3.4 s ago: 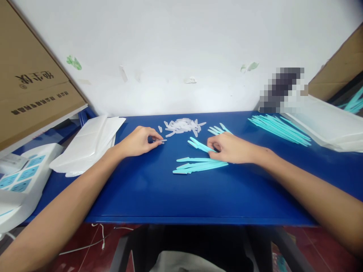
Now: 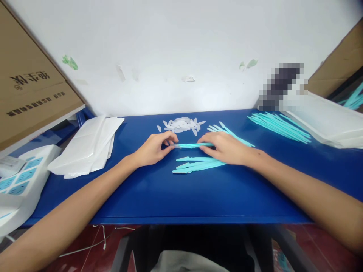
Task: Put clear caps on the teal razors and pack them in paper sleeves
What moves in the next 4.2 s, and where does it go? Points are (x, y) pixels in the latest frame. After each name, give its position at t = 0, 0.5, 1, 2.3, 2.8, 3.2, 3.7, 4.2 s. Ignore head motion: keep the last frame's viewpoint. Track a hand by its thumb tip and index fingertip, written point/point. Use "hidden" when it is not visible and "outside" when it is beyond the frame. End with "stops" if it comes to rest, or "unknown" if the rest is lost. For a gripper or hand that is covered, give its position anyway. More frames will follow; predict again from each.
teal razor pair: (200, 159) (200, 159) (200, 159) (200, 159) (198, 159) (197, 159) (198, 153) (202, 149)
left hand: (176, 147)/(176, 144) (181, 148)/(180, 147) (177, 139)/(170, 149) (158, 131)/(150, 138) (156, 130)/(151, 139) (159, 131)/(151, 144) (159, 132)/(162, 129) (160, 137)/(166, 135)
right hand: (202, 147)/(198, 146) (198, 149)/(194, 148) (195, 148)/(192, 153) (201, 158)/(201, 157) (200, 164)/(200, 161) (201, 160)/(199, 161) (203, 155)/(201, 157) (210, 151)/(205, 153)

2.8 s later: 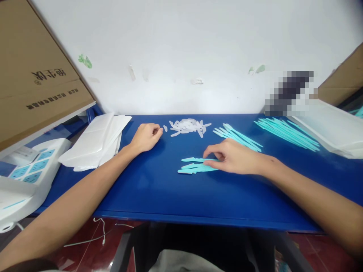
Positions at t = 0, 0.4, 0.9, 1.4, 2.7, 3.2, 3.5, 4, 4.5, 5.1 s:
teal razor pair: (203, 160) (202, 160) (203, 154) (207, 150) (216, 129) (218, 127) (211, 129) (211, 131) (212, 135) (209, 138)
clear razor caps: (165, 128) (165, 128) (165, 129) (168, 134) (180, 146) stops
left hand: (163, 129)/(157, 138) (165, 131)/(156, 142) (165, 131)/(168, 128) (166, 136)/(172, 135) (179, 148)/(186, 146) (180, 149)/(184, 151) (175, 133)/(179, 131) (177, 137)/(176, 138) (176, 141)/(180, 143) (179, 148)/(181, 145)
right hand: (205, 165)/(204, 162) (206, 162)/(203, 162) (208, 156)/(205, 158) (215, 153)/(210, 155) (216, 128)/(212, 127) (219, 128)/(215, 126) (212, 135)/(206, 130) (212, 136)/(205, 131) (214, 138)/(208, 136) (210, 140)/(204, 139)

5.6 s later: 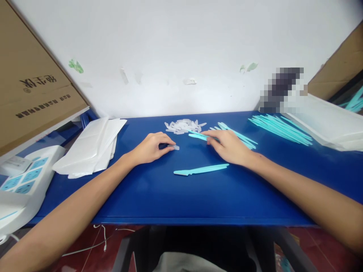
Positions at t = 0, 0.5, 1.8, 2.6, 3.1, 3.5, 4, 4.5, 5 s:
teal razor pair: (204, 138) (200, 140) (196, 145) (236, 125) hidden hidden hidden hidden hidden
teal razor pair: (201, 169) (201, 169) (201, 169) (201, 169) (201, 169) (201, 169) (210, 171) (209, 154) (209, 134)
clear razor caps: (175, 147) (176, 147) (182, 144) hidden hidden hidden hidden hidden hidden
clear razor caps: hidden hidden hidden hidden hidden (171, 137) (173, 140) (174, 147) (173, 149)
left hand: (176, 149)/(177, 147) (177, 148)/(176, 147) (182, 145)/(180, 148) (168, 135)/(168, 142) (168, 137)/(172, 130) (170, 139)/(172, 132) (169, 141)/(173, 140) (174, 153)/(179, 143) (165, 147)/(177, 147)
right hand: (210, 138)/(198, 136) (205, 143)/(197, 140) (198, 149)/(190, 150) (238, 128)/(238, 128) (218, 134)/(219, 137) (203, 172)/(205, 170) (213, 174)/(220, 173) (214, 159)/(219, 159) (212, 138)/(213, 138)

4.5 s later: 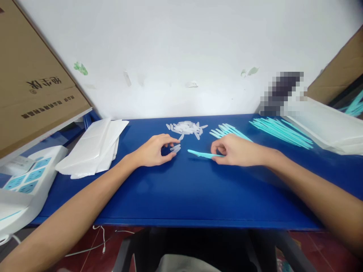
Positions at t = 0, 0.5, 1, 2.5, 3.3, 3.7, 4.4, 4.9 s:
teal razor pair: (210, 156) (211, 136) (208, 137) (202, 153) (201, 154) (202, 153) stops
clear razor caps: (176, 149) (175, 150) (175, 156) (180, 153) (180, 153) (180, 153) stops
left hand: (176, 154)/(181, 144) (167, 149)/(179, 148) (172, 158)/(173, 157) (179, 155)/(178, 154) (178, 154)/(179, 153) (178, 153)/(180, 153) (178, 152)/(181, 152) (180, 154)/(182, 150)
right hand: (215, 161)/(220, 161) (214, 140)/(214, 140) (211, 137)/(208, 144) (206, 150)/(197, 154) (206, 153)/(196, 155) (206, 154)/(198, 155) (204, 154)/(198, 154) (204, 153)/(200, 154)

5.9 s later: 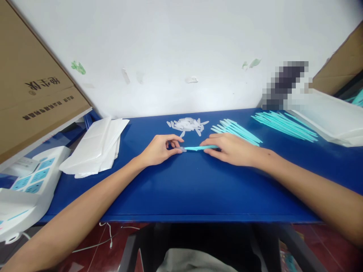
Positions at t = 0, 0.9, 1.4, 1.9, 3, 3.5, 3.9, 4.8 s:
clear razor caps: (183, 150) (185, 149) (188, 141) hidden hidden hidden hidden hidden
bunch of capped teal razors: (237, 131) (237, 131) (237, 131) (237, 131) (224, 137) (213, 153) (208, 159) (203, 156)
left hand: (184, 151)/(184, 146) (188, 151)/(188, 148) (185, 145)/(184, 146) (178, 144)/(170, 148) (168, 134)/(165, 139) (202, 173)/(202, 138) (211, 173)/(208, 152) (201, 162)/(209, 147)
right hand: (206, 150)/(200, 149) (200, 150)/(195, 150) (207, 140)/(204, 144) (242, 125)/(246, 129) (226, 143)/(227, 139) (216, 160)/(218, 154) (212, 161)/(211, 161) (209, 162)/(203, 155)

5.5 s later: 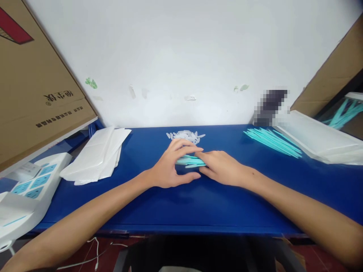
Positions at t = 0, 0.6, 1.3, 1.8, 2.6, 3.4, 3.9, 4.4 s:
bunch of capped teal razors: (193, 161) (204, 146) (202, 151) (205, 151) (209, 149) (204, 142) (196, 147) (192, 158)
left hand: (200, 174)/(204, 152) (240, 110)/(233, 128) (229, 110)/(225, 141) (235, 118)/(228, 130) (233, 112)/(229, 142) (210, 101)/(213, 111) (118, 137)/(103, 135) unknown
right hand: (199, 167)/(195, 163) (182, 151)/(194, 157) (186, 158)/(191, 161) (188, 156)/(198, 159) unknown

